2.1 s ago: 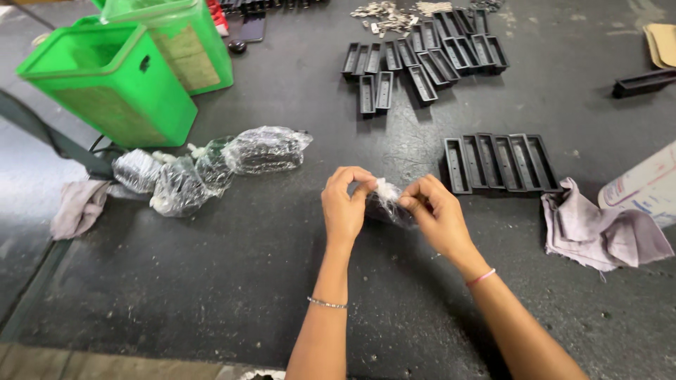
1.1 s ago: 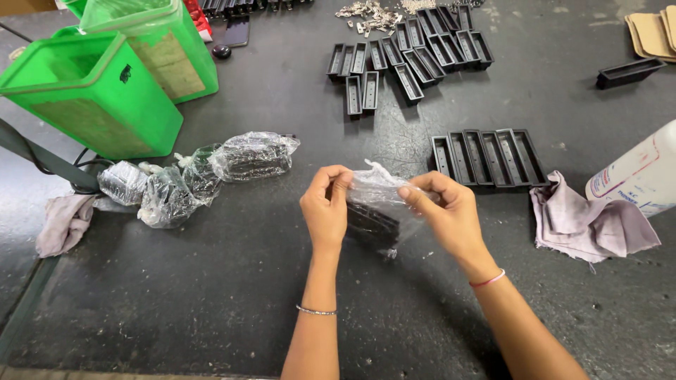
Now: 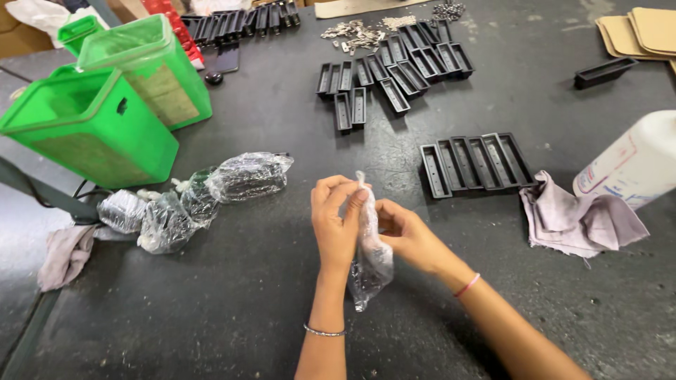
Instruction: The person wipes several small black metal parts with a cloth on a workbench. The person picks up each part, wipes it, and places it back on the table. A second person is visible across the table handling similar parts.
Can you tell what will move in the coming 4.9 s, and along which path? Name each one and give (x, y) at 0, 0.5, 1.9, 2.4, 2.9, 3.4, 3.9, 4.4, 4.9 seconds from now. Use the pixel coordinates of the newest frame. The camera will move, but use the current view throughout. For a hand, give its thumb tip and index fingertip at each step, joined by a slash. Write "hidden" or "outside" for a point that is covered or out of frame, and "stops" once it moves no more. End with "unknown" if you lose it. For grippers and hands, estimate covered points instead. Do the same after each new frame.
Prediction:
clear plastic bag: (370, 249) (384, 242) (377, 225) (374, 233) (376, 234) (378, 230) (375, 229) (324, 221) (262, 239)
black rectangular tray part: hidden hidden hidden hidden hidden hidden hidden (393, 196) (373, 208)
black rectangular tray part: hidden hidden hidden hidden hidden hidden hidden (393, 215) (372, 229)
left hand: (369, 191)/(364, 184) (381, 209)/(375, 201) (357, 193)/(354, 190) (348, 206)/(333, 200) (351, 196)/(353, 202) (341, 192)/(347, 197) (337, 190)/(341, 197) (274, 194)/(272, 201) (276, 200)/(289, 191)
right hand: (371, 237)/(362, 214) (388, 206)/(387, 206) (399, 221)/(397, 190) (383, 237)/(393, 215) (377, 229)/(383, 194) (378, 228)/(383, 197) (376, 243)/(377, 203) (390, 204)/(395, 186) (389, 210)/(393, 201)

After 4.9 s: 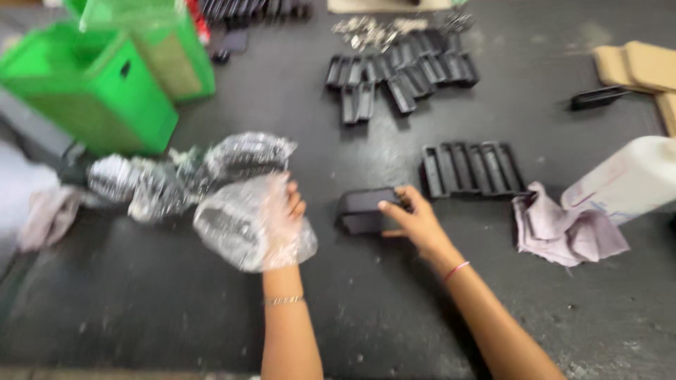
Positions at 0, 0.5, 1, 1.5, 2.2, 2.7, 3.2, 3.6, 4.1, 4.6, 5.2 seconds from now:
clear plastic bag: (254, 223) (280, 220) (290, 219) (292, 221) (318, 220) (373, 218) (434, 278) outside hidden hidden hidden
black rectangular tray part: (370, 202) (372, 208) (378, 209) (381, 202) (381, 184) stops
black rectangular tray part: (368, 222) (373, 229) (385, 232) (378, 230) (377, 200) stops
left hand: (271, 186)/(286, 178) (286, 184)/(302, 176) (294, 183)/(309, 177) (296, 183)/(310, 180) (301, 176)/(308, 176) (348, 180)/(350, 178) (416, 286)/(434, 273) (419, 262)/(425, 256) (439, 242)/(444, 238) (452, 244)/(458, 239) (296, 146)/(281, 130)
right hand: (384, 206)/(388, 198) (394, 217)/(406, 215) (405, 197)/(409, 209) (402, 231)/(415, 183) (389, 227)/(409, 168) (377, 223)/(373, 193) (456, 313)/(431, 272) outside unknown

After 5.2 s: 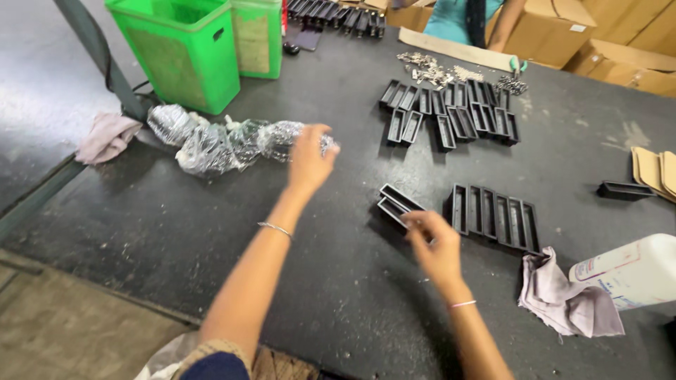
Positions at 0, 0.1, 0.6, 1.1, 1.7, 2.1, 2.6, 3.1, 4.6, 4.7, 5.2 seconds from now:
clear plastic bag: (290, 141) (304, 144) (298, 155) (299, 170) (322, 190) (349, 209) (371, 235) (385, 233) (386, 245) (386, 244) (383, 239)
left hand: (335, 148)/(327, 128) (318, 144)/(306, 118) (298, 179)/(300, 157) (284, 182)/(289, 168) (305, 164)/(304, 157) (338, 194)/(346, 172) (384, 204)/(385, 206) (382, 200)/(384, 200) (400, 225)/(403, 214) (400, 226)/(402, 215) (392, 210)/(391, 203)
right hand: (411, 224)/(407, 219) (403, 230)/(399, 224) (398, 236)/(396, 228) (399, 232)/(397, 225) (386, 238)/(383, 230) (395, 233)/(394, 224) (386, 239)/(399, 224) (392, 239)/(400, 231) (407, 237)/(412, 230) stops

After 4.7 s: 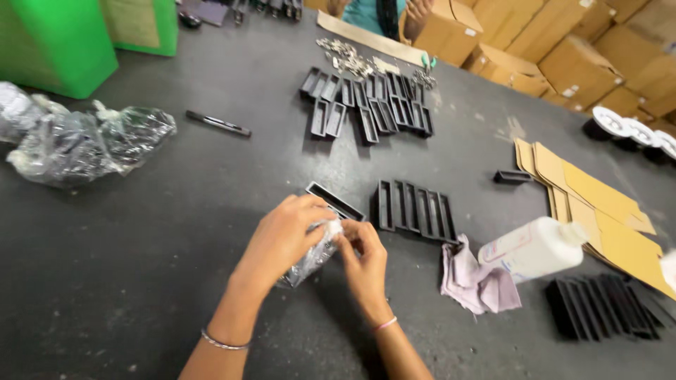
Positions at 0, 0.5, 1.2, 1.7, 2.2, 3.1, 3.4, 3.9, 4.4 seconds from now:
clear plastic bag: (314, 253) (310, 247) (320, 255) (306, 250) (303, 260) (284, 221) (284, 225) (302, 235) (308, 229)
left hand: (327, 229)/(329, 216) (319, 210)/(317, 203) (331, 222)/(326, 218) (321, 208)/(319, 208) (325, 249)/(303, 227) (241, 172)/(237, 172) (247, 169)/(244, 168) (276, 179)/(273, 178) (302, 214)/(294, 213)
right hand: (336, 236)/(339, 228) (332, 234)/(337, 230) (336, 237)/(342, 229) (330, 243)/(336, 236) (338, 235)/(344, 231) (329, 255)/(329, 253) (321, 265)/(320, 262) (355, 235)/(360, 231) (371, 228)/(381, 220)

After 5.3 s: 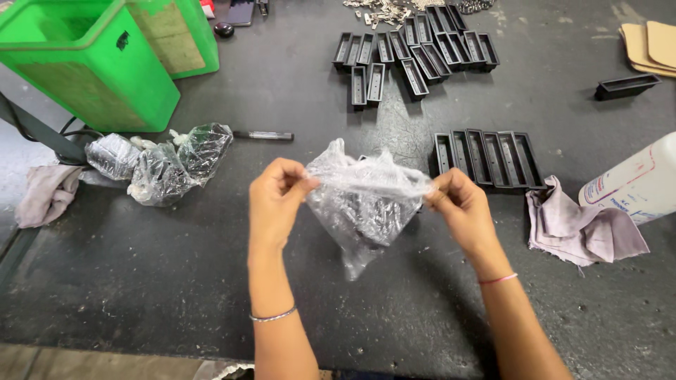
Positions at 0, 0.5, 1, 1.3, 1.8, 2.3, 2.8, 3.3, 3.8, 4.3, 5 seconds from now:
clear plastic bag: (364, 204) (368, 220) (364, 245) (363, 239) (372, 240) (367, 241) (364, 233) (331, 210) (300, 171) (323, 168) (368, 194)
black rectangular tray part: hidden hidden hidden hidden hidden hidden hidden (386, 216) (425, 217) (388, 224) hidden
left hand: (324, 182)/(313, 177) (348, 198)/(343, 191) (369, 206)/(363, 198) (343, 176)/(343, 179) (357, 199)/(353, 190) (354, 199)/(349, 201) (334, 179)/(329, 187) (279, 165)/(279, 176) (232, 166)/(248, 168) (257, 164)/(271, 154) (318, 152)/(328, 166)
right hand: (424, 193)/(426, 194) (438, 191)/(434, 181) (398, 241)/(391, 233) (395, 240)/(377, 226) (392, 249)/(389, 223) (370, 239)/(372, 215) (373, 251)/(372, 219) (390, 228)/(385, 208) (413, 210)/(429, 166) (393, 237)/(386, 210) (372, 224)/(352, 192)

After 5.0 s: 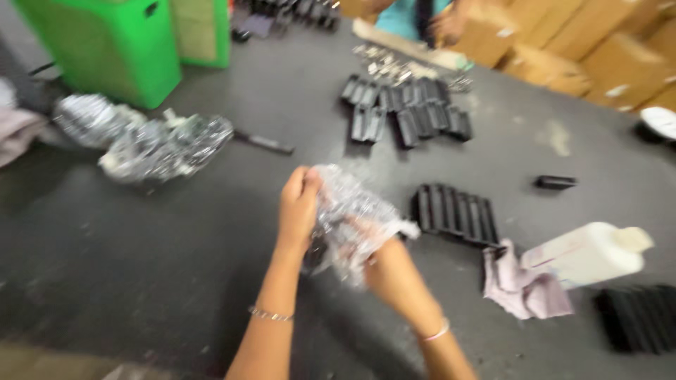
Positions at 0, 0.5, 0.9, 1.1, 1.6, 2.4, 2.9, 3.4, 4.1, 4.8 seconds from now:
clear plastic bag: (354, 222) (356, 219) (301, 165) (316, 159) (381, 189) outside hidden hidden hidden hidden
black rectangular tray part: hidden (390, 245) (405, 273) (363, 278) (362, 275) stops
left hand: (312, 172)/(318, 187) (302, 169)/(308, 182) (231, 169)/(238, 171) (248, 164)/(255, 166) (335, 167)/(330, 165) (314, 293)/(341, 280) (275, 245)/(297, 233) (336, 235)/(346, 228) (329, 169)/(309, 151) (369, 257)/(338, 206)
right hand: (355, 251)/(344, 216) (374, 247)/(386, 220) (407, 247)/(416, 228) (354, 267)/(357, 245) (360, 256)/(410, 185) outside outside outside (428, 224)/(437, 213) (409, 228)/(416, 209)

